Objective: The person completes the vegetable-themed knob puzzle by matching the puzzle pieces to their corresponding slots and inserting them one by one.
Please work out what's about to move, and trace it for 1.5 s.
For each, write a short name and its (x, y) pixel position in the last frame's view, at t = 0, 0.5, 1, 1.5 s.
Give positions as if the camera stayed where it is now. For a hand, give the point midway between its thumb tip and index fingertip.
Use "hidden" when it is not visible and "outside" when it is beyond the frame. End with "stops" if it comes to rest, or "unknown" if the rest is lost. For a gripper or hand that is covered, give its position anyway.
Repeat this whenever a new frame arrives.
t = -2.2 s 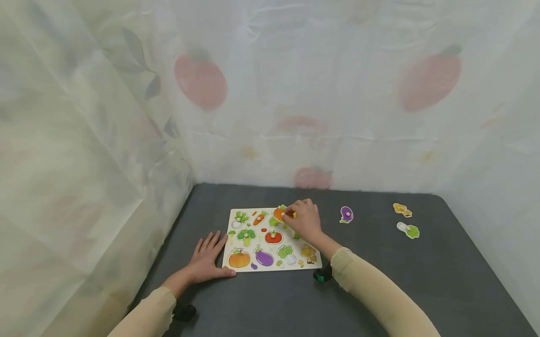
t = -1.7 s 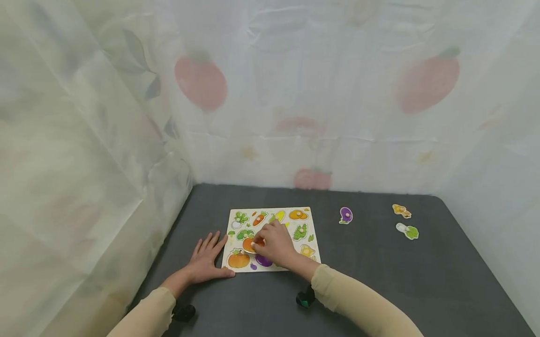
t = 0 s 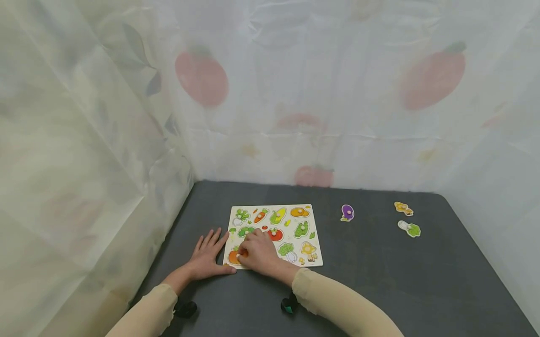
right hand: (232, 257) (232, 257) (240, 248) (279, 220)

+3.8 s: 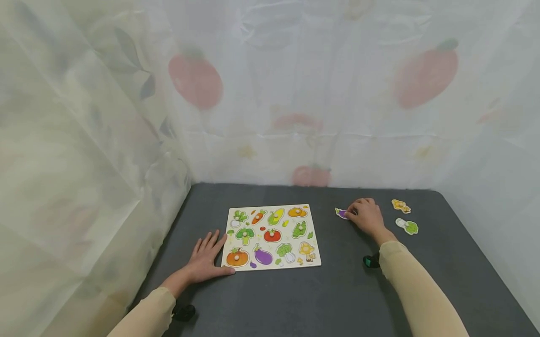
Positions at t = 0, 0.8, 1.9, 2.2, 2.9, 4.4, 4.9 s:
purple eggplant puzzle piece: (343, 213) (342, 213) (281, 238) (273, 244) (263, 254) stops
right hand: (342, 215) (339, 215) (276, 241) (266, 247) (256, 256) stops

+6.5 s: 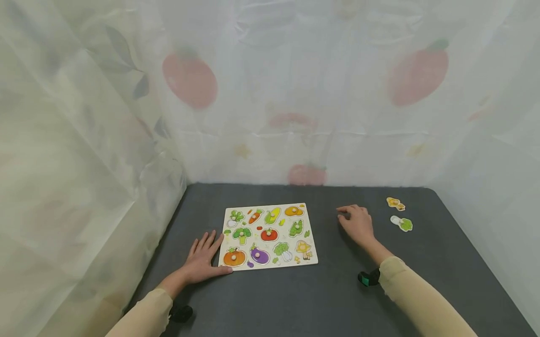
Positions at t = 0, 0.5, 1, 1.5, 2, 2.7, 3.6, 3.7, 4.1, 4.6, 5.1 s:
green and white cabbage puzzle piece: (402, 224) (402, 224) (402, 224) (402, 222) (401, 222) (399, 221) (382, 222) (382, 222) (382, 222) (376, 220) (342, 217)
right hand: (334, 214) (374, 215) (396, 220) (401, 224) (401, 224) (399, 223) (382, 224) (382, 224) (382, 224) (376, 221) (340, 219)

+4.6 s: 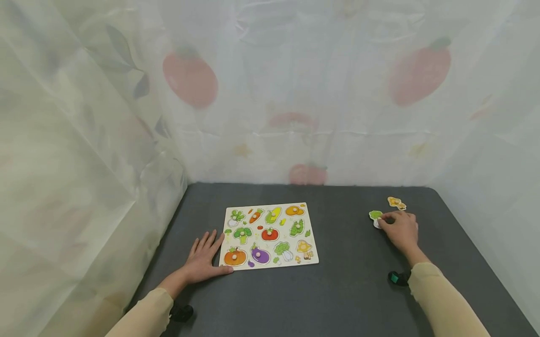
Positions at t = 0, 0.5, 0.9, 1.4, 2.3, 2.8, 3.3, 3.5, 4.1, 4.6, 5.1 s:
green and white cabbage puzzle piece: (377, 219) (343, 217) (316, 226) (297, 238) (286, 247) (284, 249) stops
right hand: (377, 221) (341, 219) (313, 229) (294, 240) (284, 248) (282, 250) stops

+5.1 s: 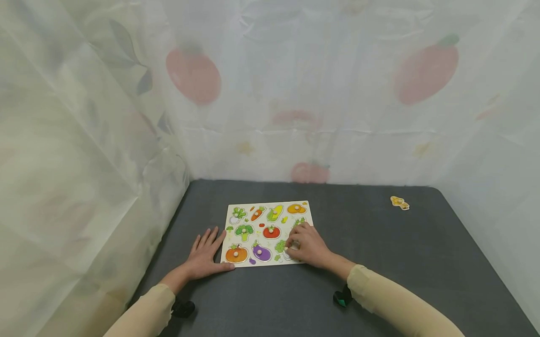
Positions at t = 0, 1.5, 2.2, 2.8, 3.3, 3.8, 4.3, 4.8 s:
right hand: (281, 251) (307, 224) (364, 209) (396, 209) (403, 204) (401, 204) (396, 209) (394, 210)

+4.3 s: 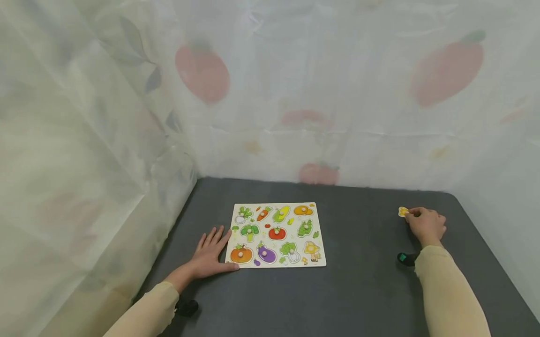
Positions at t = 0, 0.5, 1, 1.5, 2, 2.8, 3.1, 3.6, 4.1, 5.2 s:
yellow mushroom puzzle piece: (406, 213) (404, 215) (403, 215) (398, 212) (380, 211) (361, 216) (351, 219) (336, 226) (325, 235) (313, 248)
right hand: (407, 215) (405, 216) (406, 217) (399, 212) (379, 212) (360, 216) (349, 219) (333, 227) (321, 237) (309, 249)

